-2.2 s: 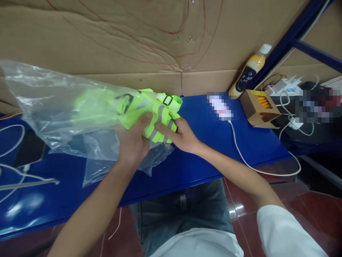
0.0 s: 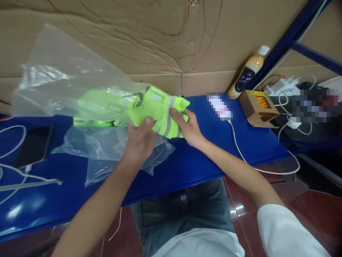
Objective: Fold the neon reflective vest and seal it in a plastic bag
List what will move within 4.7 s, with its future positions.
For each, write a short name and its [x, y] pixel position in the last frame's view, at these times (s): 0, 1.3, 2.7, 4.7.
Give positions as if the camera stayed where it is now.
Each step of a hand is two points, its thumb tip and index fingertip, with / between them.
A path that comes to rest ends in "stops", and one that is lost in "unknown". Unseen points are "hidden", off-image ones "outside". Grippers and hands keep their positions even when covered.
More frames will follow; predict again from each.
folded neon reflective vest: [135, 109] [133, 110] [179, 128] [176, 138]
clear plastic zip bag: [77, 82] [130, 109] [179, 127] [175, 135]
left hand: [155, 116]/[156, 114] [174, 123]/[168, 118] [176, 129]/[168, 114] [166, 125]/[175, 119]
right hand: [170, 108]/[167, 114] [157, 123]/[164, 129] [196, 101]/[193, 105] unknown

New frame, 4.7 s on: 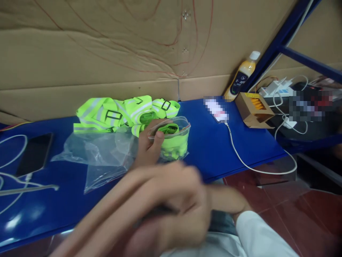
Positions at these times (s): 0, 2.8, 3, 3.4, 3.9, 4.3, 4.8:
folded neon reflective vest: [173, 142] [171, 145] [169, 139] [167, 140] [168, 134] [169, 135] [169, 137]
clear plastic zip bag: [171, 139] [170, 143] [167, 136] [166, 137] [167, 131] [168, 133] [168, 135]
left hand: [162, 130]/[171, 123] [165, 124]/[165, 120] [157, 120]/[160, 119] [154, 117]/[158, 118] [151, 117]/[151, 118] [153, 118]/[153, 118] [156, 119]/[156, 120]

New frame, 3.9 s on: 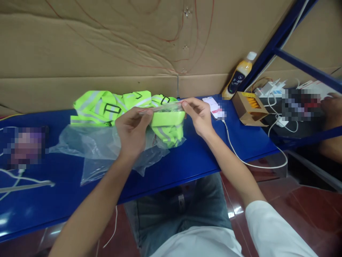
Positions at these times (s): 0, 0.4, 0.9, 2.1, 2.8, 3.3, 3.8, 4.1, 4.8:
folded neon reflective vest: [168, 127] [169, 129] [169, 131] [171, 133] stops
clear plastic zip bag: [167, 125] [168, 127] [168, 129] [170, 131] stops
left hand: [152, 110]/[152, 112] [154, 111]/[154, 112] [157, 113]/[156, 114] [160, 115]/[161, 118] [164, 118]/[161, 117] [164, 117]/[160, 115] [165, 119]/[162, 116] [166, 119]/[165, 117] [166, 118]/[162, 120]
right hand: [181, 102]/[179, 107] [176, 109]/[179, 111] [172, 113]/[175, 114] [169, 115]/[170, 118] [170, 115]/[174, 118] [172, 116]/[175, 116] [170, 119]/[172, 117] [170, 119]/[169, 116] [165, 119]/[167, 118]

